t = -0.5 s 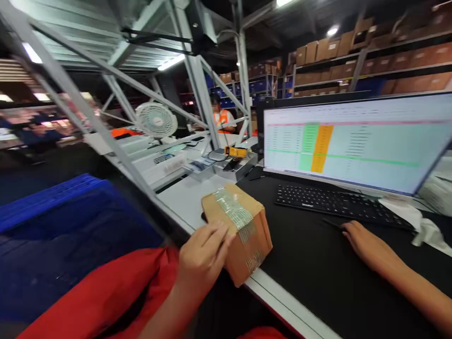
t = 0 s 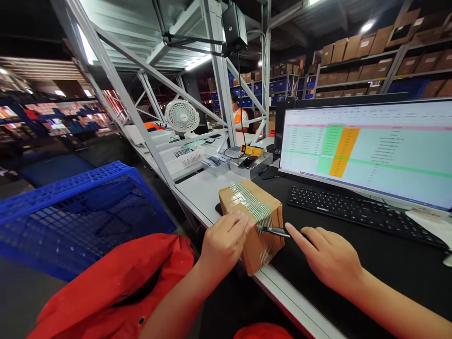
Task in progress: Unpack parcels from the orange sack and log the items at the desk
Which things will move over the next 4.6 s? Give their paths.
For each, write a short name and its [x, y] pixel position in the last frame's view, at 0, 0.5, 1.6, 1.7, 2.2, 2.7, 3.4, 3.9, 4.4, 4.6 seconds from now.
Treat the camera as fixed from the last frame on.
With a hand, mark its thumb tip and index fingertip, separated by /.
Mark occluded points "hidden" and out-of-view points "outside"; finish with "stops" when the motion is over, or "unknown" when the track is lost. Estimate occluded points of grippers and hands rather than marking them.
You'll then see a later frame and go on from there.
cardboard box with green striped tape: [252, 224] [250, 228] [226, 223] [225, 223] [223, 218] [223, 218] [230, 216] [231, 216] [234, 215] [230, 216]
slim black utility knife: [278, 232] [294, 227] [192, 223] [196, 220] [225, 184] [247, 168] [261, 176] stops
left hand: [249, 226]/[251, 220] [243, 232]/[245, 229] [223, 244]/[219, 233] [221, 244]/[217, 234] [217, 246]/[213, 229] [214, 244]/[214, 230] [226, 236]/[221, 232] [235, 236]/[223, 228] [220, 208]/[220, 201] [214, 202]/[218, 203]
right hand: [307, 242]/[288, 225] [340, 233]/[315, 217] [220, 206]/[233, 204] [219, 202]/[232, 199] [229, 174]/[239, 174] [254, 160]/[264, 168] [250, 232]/[239, 216] [250, 225]/[239, 213] [258, 228]/[243, 215] [242, 218]/[233, 215]

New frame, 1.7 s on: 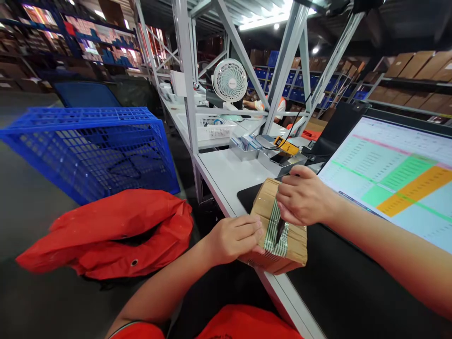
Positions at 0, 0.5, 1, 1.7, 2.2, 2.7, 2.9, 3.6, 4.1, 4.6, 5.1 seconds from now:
cardboard box with green striped tape: [277, 229] [273, 221] [272, 221] [282, 221] [284, 223] [288, 223] [285, 224] [269, 210] [281, 210] [281, 205] [283, 204]
slim black utility knife: [280, 229] [281, 182] [297, 169] [307, 183] [307, 183] [307, 183] [307, 183] [307, 183] [307, 183] [315, 200] [326, 224]
left hand: [267, 251]/[265, 238] [260, 250]/[259, 229] [258, 247]/[259, 231] [276, 245]/[269, 236] [285, 249]/[268, 232] [269, 206]/[267, 198] [268, 199]/[266, 199] [245, 173]/[237, 170] [290, 231]/[276, 209] [252, 203]/[264, 193] [254, 203]/[264, 196]
right hand: [276, 202]/[288, 203] [279, 169]/[288, 172] [305, 162]/[310, 174] [304, 251]/[293, 226] [309, 244]/[298, 225] [315, 250]/[311, 232] [305, 234]/[289, 223] [316, 206]/[307, 215] [318, 208]/[313, 208] [328, 244]/[323, 238] [350, 222]/[333, 216]

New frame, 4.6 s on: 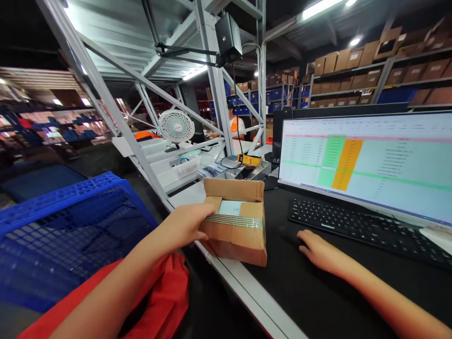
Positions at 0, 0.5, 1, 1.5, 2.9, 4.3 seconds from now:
slim black utility knife: [267, 207] [277, 228] [273, 221] [273, 235] hidden hidden
left hand: [205, 235]/[213, 222] [206, 235]/[213, 224] [204, 237]/[214, 225] [205, 237]/[210, 227] [239, 241]/[235, 232] [219, 260]/[217, 239]
right hand: [299, 243]/[294, 239] [291, 219]/[277, 219] [283, 215]/[274, 213] [285, 225]/[276, 224] [270, 208]/[269, 210] [236, 233]/[223, 206]

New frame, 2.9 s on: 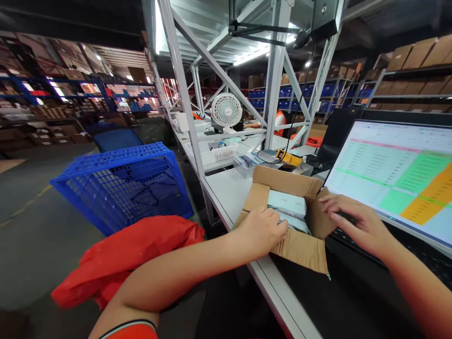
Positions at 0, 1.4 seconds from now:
left hand: [282, 241]/[279, 230] [258, 251]/[258, 231]
right hand: [330, 218]/[327, 220] [277, 231]/[266, 200]

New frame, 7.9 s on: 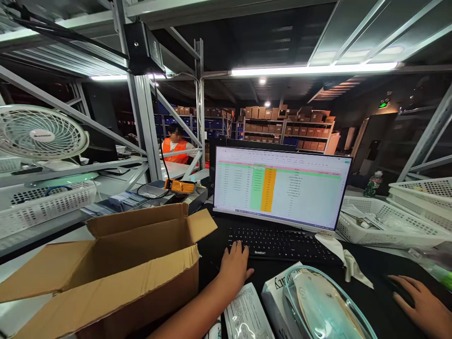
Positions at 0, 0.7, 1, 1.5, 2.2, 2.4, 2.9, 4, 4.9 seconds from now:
right hand: [395, 290]/[389, 278] [398, 289]/[394, 277] [399, 289]/[396, 277] [400, 289]/[396, 277] [398, 290]/[401, 279] [398, 291]/[398, 278] [397, 291]/[397, 278] [395, 289]/[392, 279] [399, 288]/[397, 277]

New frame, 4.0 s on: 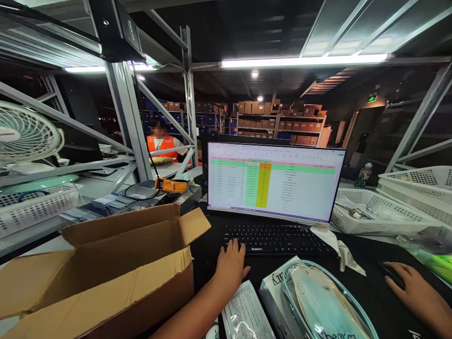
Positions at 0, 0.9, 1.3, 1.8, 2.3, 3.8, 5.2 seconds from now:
left hand: [246, 267]/[244, 244] [243, 265]/[244, 244] [243, 265]/[244, 244] [251, 273]/[238, 238] [261, 271]/[248, 243] [257, 270]/[245, 244] [265, 271]/[254, 244]

